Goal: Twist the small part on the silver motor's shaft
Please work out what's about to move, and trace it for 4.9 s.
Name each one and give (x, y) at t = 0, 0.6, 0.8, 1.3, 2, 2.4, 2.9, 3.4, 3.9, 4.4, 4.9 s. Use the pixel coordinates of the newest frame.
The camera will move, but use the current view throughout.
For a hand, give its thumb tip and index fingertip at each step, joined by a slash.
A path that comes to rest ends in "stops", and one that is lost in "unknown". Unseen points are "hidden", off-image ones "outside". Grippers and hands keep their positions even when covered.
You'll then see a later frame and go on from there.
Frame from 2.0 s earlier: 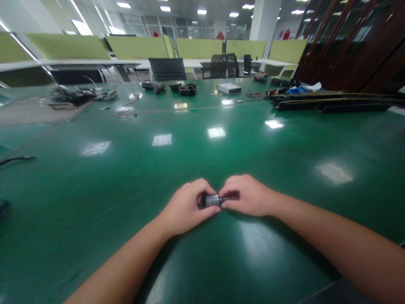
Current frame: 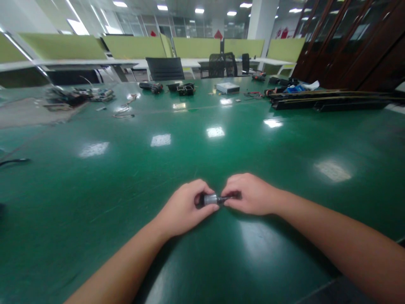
small dark metal nut: (223, 199) (231, 199) (237, 197) (236, 196) (221, 198) (220, 199) (222, 199) (229, 199) (240, 196) (238, 195) (219, 198)
right hand: (227, 203)/(222, 201) (235, 203)/(232, 201) (239, 201)/(235, 200) (238, 202)/(234, 199) (226, 202)/(219, 200) (224, 203)/(220, 201) (226, 203)/(222, 201) (233, 202)/(229, 200) (242, 199)/(238, 199) (241, 200)/(236, 199) (222, 203)/(219, 201)

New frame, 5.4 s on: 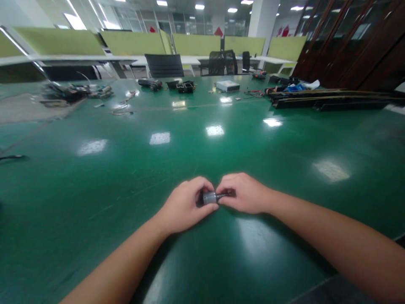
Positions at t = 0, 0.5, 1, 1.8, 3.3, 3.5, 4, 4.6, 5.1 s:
small dark metal nut: (218, 197) (217, 198) (217, 198) (222, 198) (233, 195) (223, 196) (219, 198) stops
right hand: (220, 202)/(217, 199) (220, 202)/(217, 200) (220, 203)/(218, 200) (226, 201)/(223, 200) (234, 200)/(231, 199) (227, 202)/(223, 199) (225, 201)/(216, 198) (224, 202)/(217, 200) (221, 204)/(217, 200)

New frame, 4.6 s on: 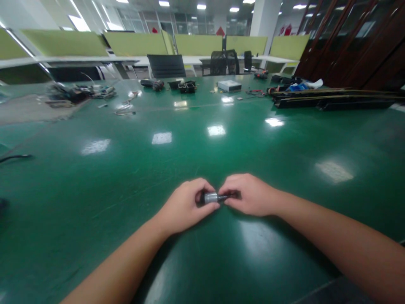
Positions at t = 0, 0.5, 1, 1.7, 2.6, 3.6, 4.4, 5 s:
small dark metal nut: (221, 198) (220, 199) (222, 198) (226, 196) (237, 194) (219, 196) (220, 198) (223, 198)
right hand: (227, 202)/(220, 200) (224, 203)/(220, 200) (227, 202)/(222, 200) (229, 201)/(227, 199) (240, 200)/(237, 198) (222, 202)/(218, 198) (224, 202)/(220, 201) (228, 202)/(225, 201)

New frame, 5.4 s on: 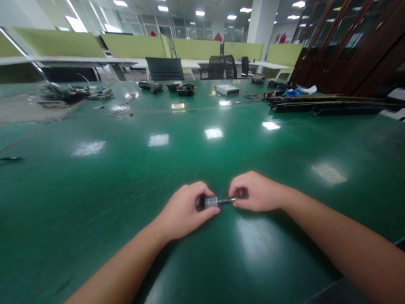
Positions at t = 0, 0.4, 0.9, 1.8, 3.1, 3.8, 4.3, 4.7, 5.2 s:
small dark metal nut: (231, 200) (240, 196) (233, 199) (221, 200) (225, 201) (235, 199) (236, 199) (223, 201) (222, 201)
right hand: (236, 204)/(233, 202) (243, 200)/(240, 198) (235, 204)/(232, 201) (227, 205)/(221, 203) (230, 206)/(226, 204) (241, 202)/(237, 202) (241, 202)/(237, 201) (226, 206)/(223, 203) (227, 206)/(222, 202)

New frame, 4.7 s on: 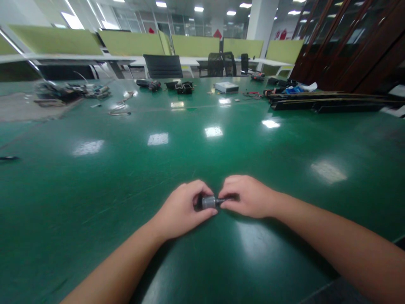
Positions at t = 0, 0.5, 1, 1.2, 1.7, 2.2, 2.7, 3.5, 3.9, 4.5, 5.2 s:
small dark metal nut: (220, 201) (219, 201) (218, 201) (218, 202) (221, 201) (226, 201) (239, 198) (219, 203) (219, 202) (219, 202) (225, 201)
right hand: (223, 206)/(220, 203) (224, 206)/(219, 202) (221, 206)/(218, 204) (222, 206)/(218, 204) (226, 206)/(222, 204) (231, 207)/(229, 204) (242, 204)/(239, 201) (223, 208)/(218, 205) (223, 206)/(219, 203) (222, 206)/(220, 204) (231, 206)/(228, 204)

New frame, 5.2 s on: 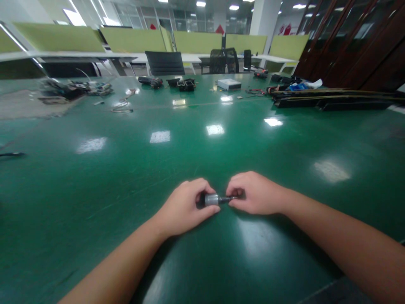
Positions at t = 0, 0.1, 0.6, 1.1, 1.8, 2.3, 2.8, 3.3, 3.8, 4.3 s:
small dark metal nut: (228, 198) (229, 199) (240, 196) (238, 196) (219, 200) (218, 201) (220, 200) (223, 199) (240, 193) (228, 198)
right hand: (233, 203)/(230, 201) (234, 203)/(232, 200) (243, 201)/(241, 200) (240, 202)/(238, 200) (224, 204)/(220, 201) (222, 206)/(219, 203) (226, 205)/(222, 203) (226, 204)/(226, 202) (242, 199)/(241, 197) (231, 204)/(229, 200)

